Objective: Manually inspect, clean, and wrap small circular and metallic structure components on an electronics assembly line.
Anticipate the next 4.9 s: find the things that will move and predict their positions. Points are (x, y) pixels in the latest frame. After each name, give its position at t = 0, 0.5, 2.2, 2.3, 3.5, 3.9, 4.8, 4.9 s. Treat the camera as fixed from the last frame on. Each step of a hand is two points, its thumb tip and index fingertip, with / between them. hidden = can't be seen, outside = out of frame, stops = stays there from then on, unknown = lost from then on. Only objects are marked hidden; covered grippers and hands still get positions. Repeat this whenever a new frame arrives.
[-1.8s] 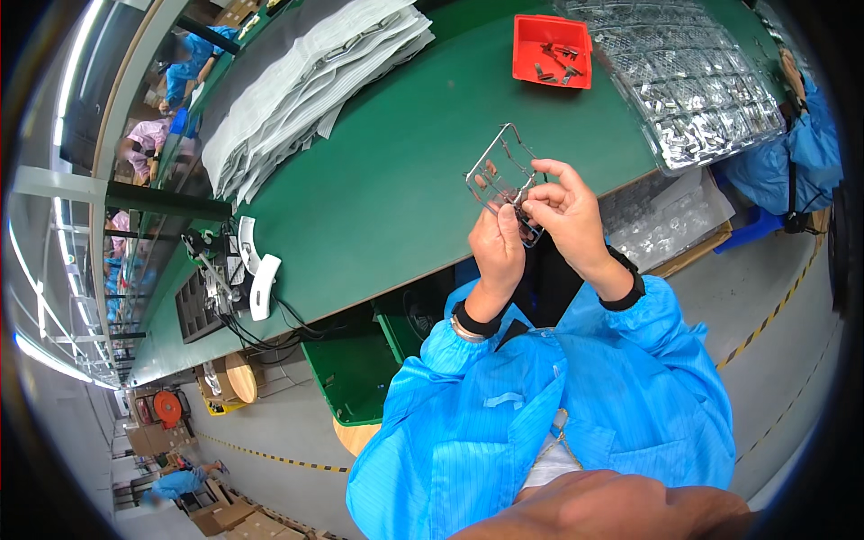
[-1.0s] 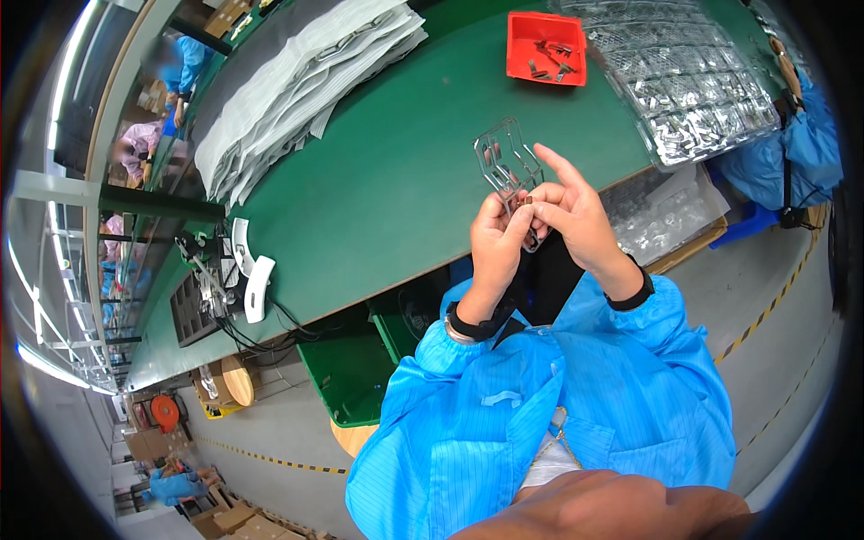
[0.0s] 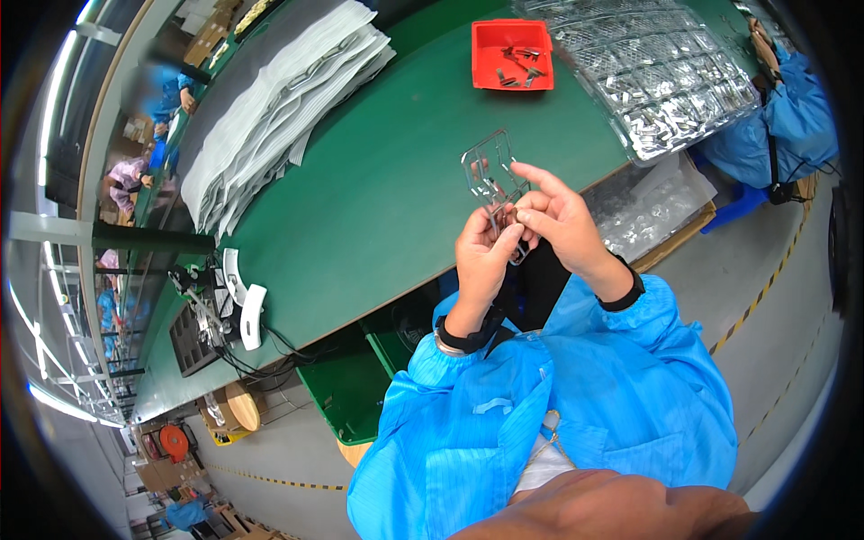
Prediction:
chrome sprue frame: (497, 190) (486, 190) (500, 214) (502, 214) (454, 184) (430, 187) (409, 202) (408, 203)
left hand: (519, 230)/(510, 210) (501, 226)/(499, 212) (486, 229)/(500, 220) (486, 229)/(501, 219) (453, 195)/(460, 187) (420, 199)/(427, 188) (387, 223)/(400, 211) (388, 223)/(400, 210)
right hand: (524, 216)/(516, 171) (520, 227)/(505, 184) (520, 225)/(514, 218) (522, 225)/(515, 218) (484, 204)/(475, 198) (481, 183)/(468, 164) (478, 185)/(469, 174) (484, 182)/(478, 175)

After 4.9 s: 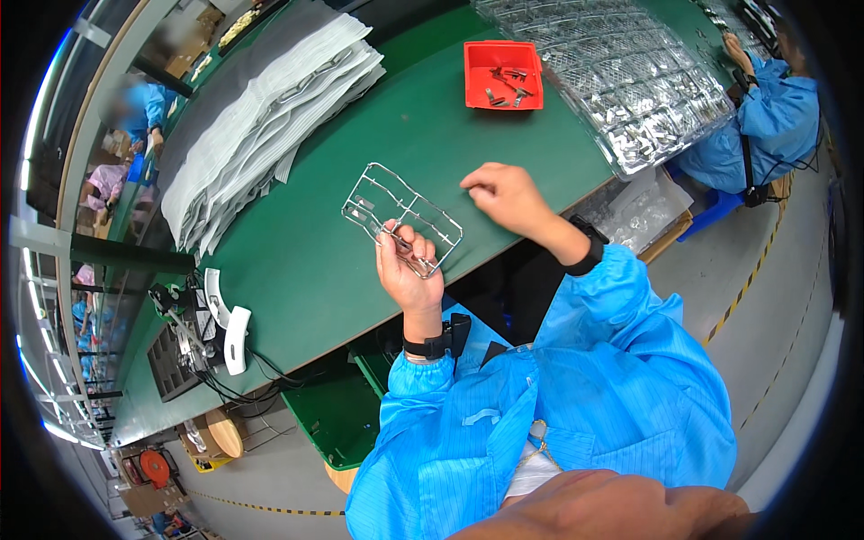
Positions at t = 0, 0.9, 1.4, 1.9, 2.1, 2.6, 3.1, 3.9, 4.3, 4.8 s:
chrome sprue frame: (402, 219) (409, 217) (408, 218) (435, 213) (456, 213) (483, 226) (505, 242) (470, 232) (497, 221) (506, 223)
small chrome piece: (467, 190) (520, 164) (570, 142) hidden hidden hidden hidden hidden hidden hidden
left hand: (382, 239)/(395, 227) (386, 239)/(400, 225) (385, 238)/(398, 226) (411, 228)/(433, 216) (434, 227)/(452, 213) (474, 240)/(463, 209) (487, 248)/(487, 220) (460, 232)/(459, 212) (490, 223)/(483, 201) (500, 230)/(492, 205)
right hand: (477, 198)/(471, 192) (527, 168)/(519, 164) (582, 138)/(566, 131) (531, 123)/(518, 105) (488, 194)/(471, 166) (479, 199)/(471, 165) (508, 217)/(506, 205) (526, 236)/(525, 235) (508, 226)/(498, 192) (526, 225)/(515, 193)

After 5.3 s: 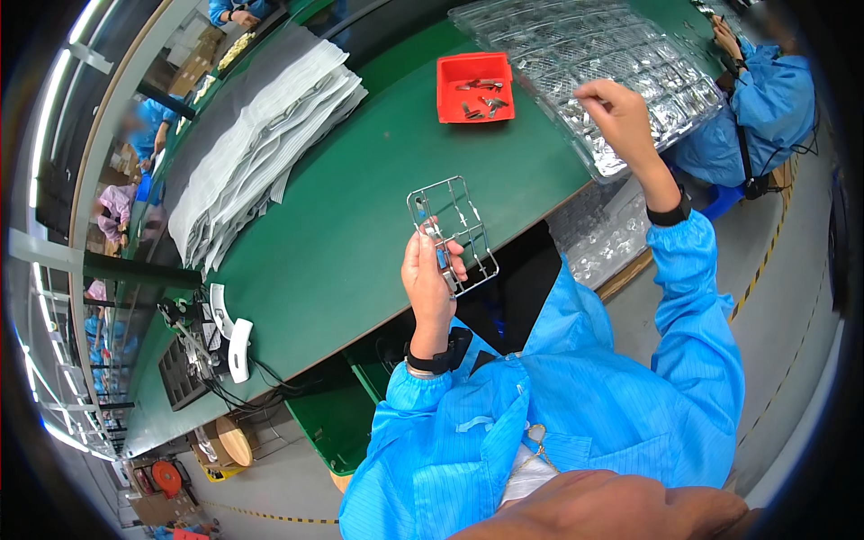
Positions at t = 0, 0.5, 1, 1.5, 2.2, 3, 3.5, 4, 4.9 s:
chrome sprue frame: (452, 236) (447, 242) (488, 247) (457, 241) (453, 247) (447, 245) (447, 253) (451, 249) (454, 239)
left hand: (422, 240)/(435, 224) (417, 245)/(431, 230) (451, 244)/(473, 230) (428, 260)/(426, 230) (422, 262)/(421, 237) (409, 257)/(417, 240) (407, 257)/(417, 242) (410, 256)/(424, 248) (417, 254)/(428, 245)
right hand: (587, 101)/(581, 94) (596, 112)/(590, 107) (496, 204)/(479, 166) (482, 203)/(482, 193) (496, 206)/(474, 198) (496, 197)/(480, 192) (493, 214)/(486, 205) (493, 218)/(470, 195) (484, 192)/(479, 186)

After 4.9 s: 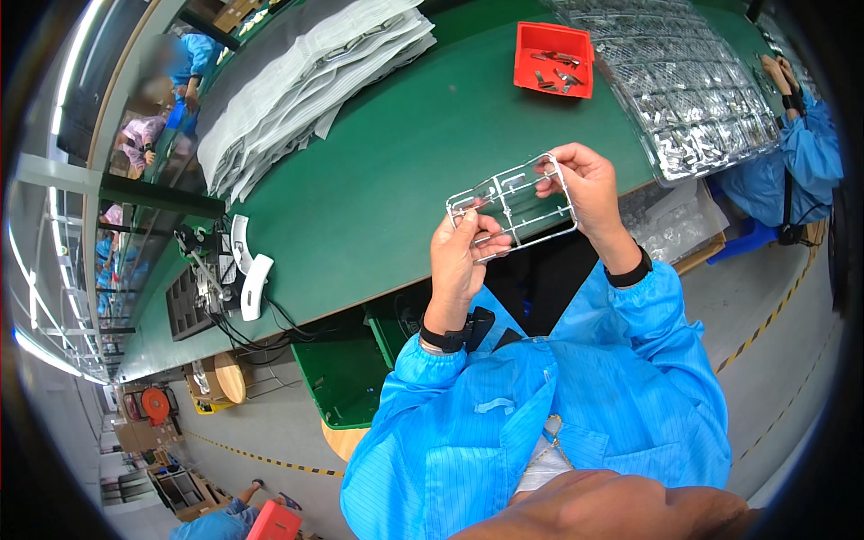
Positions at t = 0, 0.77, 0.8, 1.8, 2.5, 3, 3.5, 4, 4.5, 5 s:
chrome sprue frame: (512, 207) (494, 175) (498, 176) (502, 187) (519, 195) (527, 216) (531, 217) (510, 190) (522, 200) (534, 197)
left hand: (469, 214)/(481, 207) (509, 219)/(459, 184) (513, 221)/(460, 185) (468, 213)/(464, 196) (465, 205)/(480, 197) (478, 215)/(491, 201) (493, 218)/(501, 200) (485, 231)/(479, 203) (511, 244)/(499, 216) (528, 247)/(518, 225)
right hand: (552, 165)/(547, 158) (530, 214)/(526, 218) (528, 218)/(525, 223) (630, 155)/(627, 150) (649, 144)/(644, 123) (548, 194)/(534, 181) (545, 196)/(538, 190) (540, 180)/(543, 146) (542, 181)/(551, 153) (548, 189)/(552, 182)

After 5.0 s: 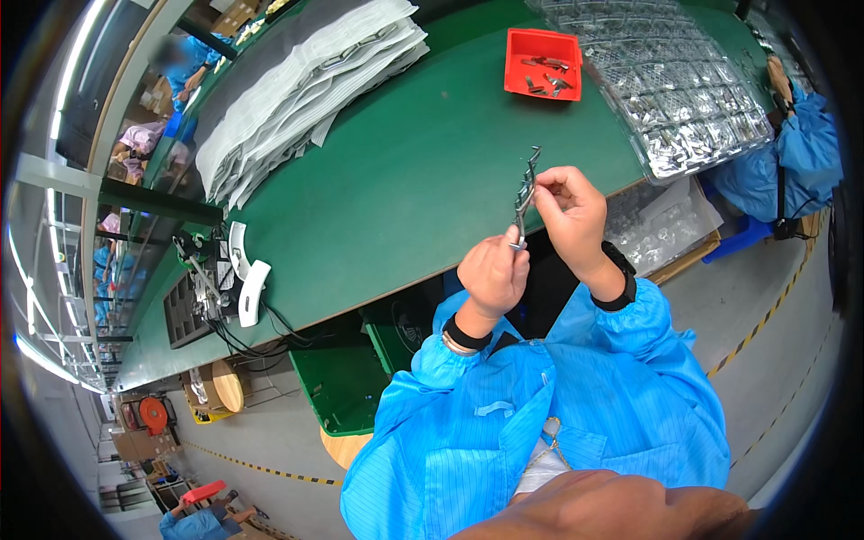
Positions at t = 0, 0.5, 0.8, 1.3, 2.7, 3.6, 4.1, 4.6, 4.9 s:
chrome sprue frame: (525, 197) (484, 172) (473, 176) (508, 178) (522, 189) (512, 202) (525, 199) stops
left hand: (520, 247)/(511, 225) (491, 233)/(487, 220) (507, 223)/(495, 213) (503, 227)/(506, 224) (500, 236)/(492, 214) (485, 226)/(480, 209) (492, 230)/(488, 212) (477, 216)/(471, 194) (475, 216)/(469, 195)
right hand: (539, 190)/(542, 182) (541, 193)/(530, 192) (527, 208)/(515, 205) (528, 226)/(504, 203) (532, 202)/(533, 175) (529, 200)/(498, 175) (535, 202)/(517, 182) (528, 182)/(511, 177) (526, 169)/(513, 171)

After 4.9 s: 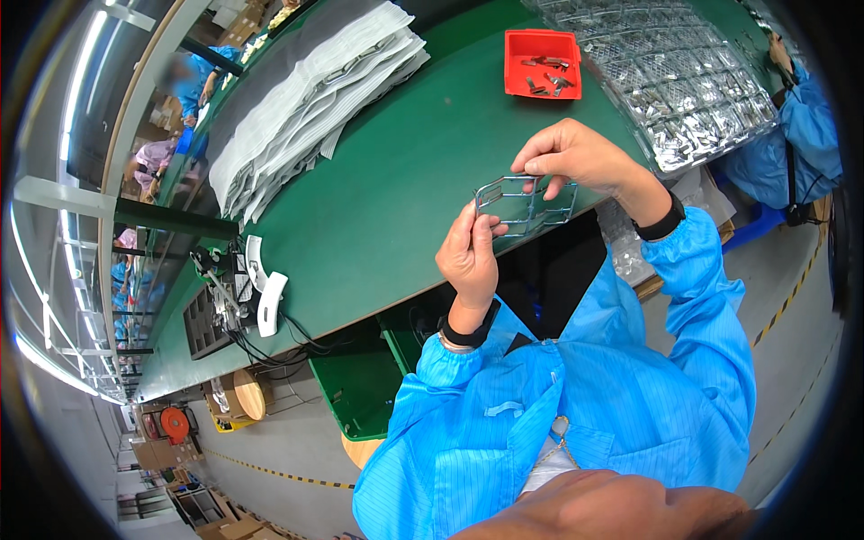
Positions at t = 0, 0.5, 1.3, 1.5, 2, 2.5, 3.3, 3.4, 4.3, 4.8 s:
chrome sprue frame: (525, 205) (522, 198) (532, 189) (534, 193) (516, 198) (511, 195) (535, 219) (533, 221) (541, 220) (540, 223)
small elongated chrome piece: (536, 174) (524, 146) hidden hidden hidden hidden hidden hidden hidden hidden
left hand: (482, 222)/(476, 201) (492, 222)/(483, 197) (515, 242)/(511, 226) (510, 250)/(507, 234) (478, 234)/(463, 209) (473, 223)/(454, 198) (492, 224)/(490, 205) (492, 224)/(492, 206) (506, 223)/(506, 201) (500, 214)/(505, 196)
right hand: (529, 172)/(517, 174) (532, 141)/(522, 133) (520, 229)/(508, 220) (520, 230)/(510, 224) (610, 136)/(606, 126) (653, 103)/(650, 93) (516, 201)/(502, 186) (517, 201)/(506, 190) (517, 197)/(492, 169) (518, 196)/(489, 183)

